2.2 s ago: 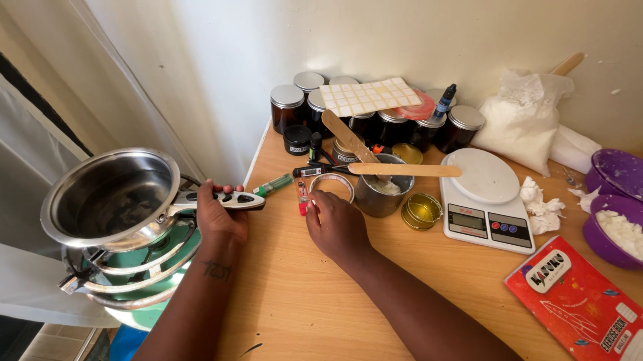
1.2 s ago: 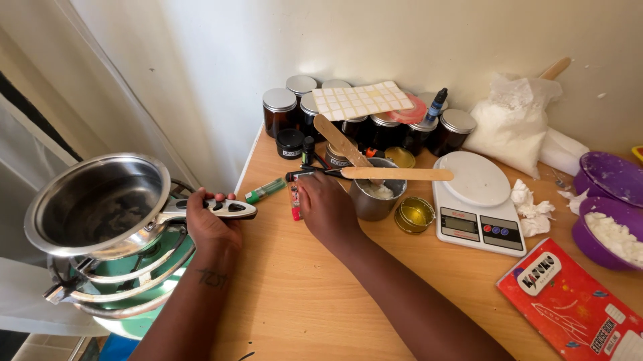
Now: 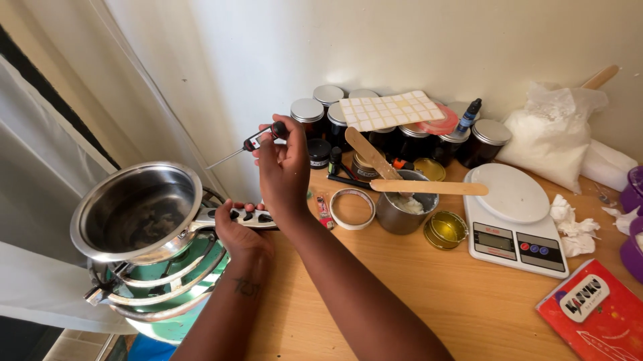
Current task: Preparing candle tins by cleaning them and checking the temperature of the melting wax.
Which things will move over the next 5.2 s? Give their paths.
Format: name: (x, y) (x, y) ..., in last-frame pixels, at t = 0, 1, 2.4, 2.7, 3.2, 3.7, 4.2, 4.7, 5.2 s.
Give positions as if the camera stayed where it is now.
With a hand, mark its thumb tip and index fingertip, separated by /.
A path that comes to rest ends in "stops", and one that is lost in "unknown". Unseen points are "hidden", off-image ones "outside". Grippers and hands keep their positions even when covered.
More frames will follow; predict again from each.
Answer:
digital probe thermometer: (251, 144) (221, 160) (202, 189) stops
right hand: (267, 138)/(274, 122) (249, 154)/(246, 148) (222, 178)/(219, 164) stops

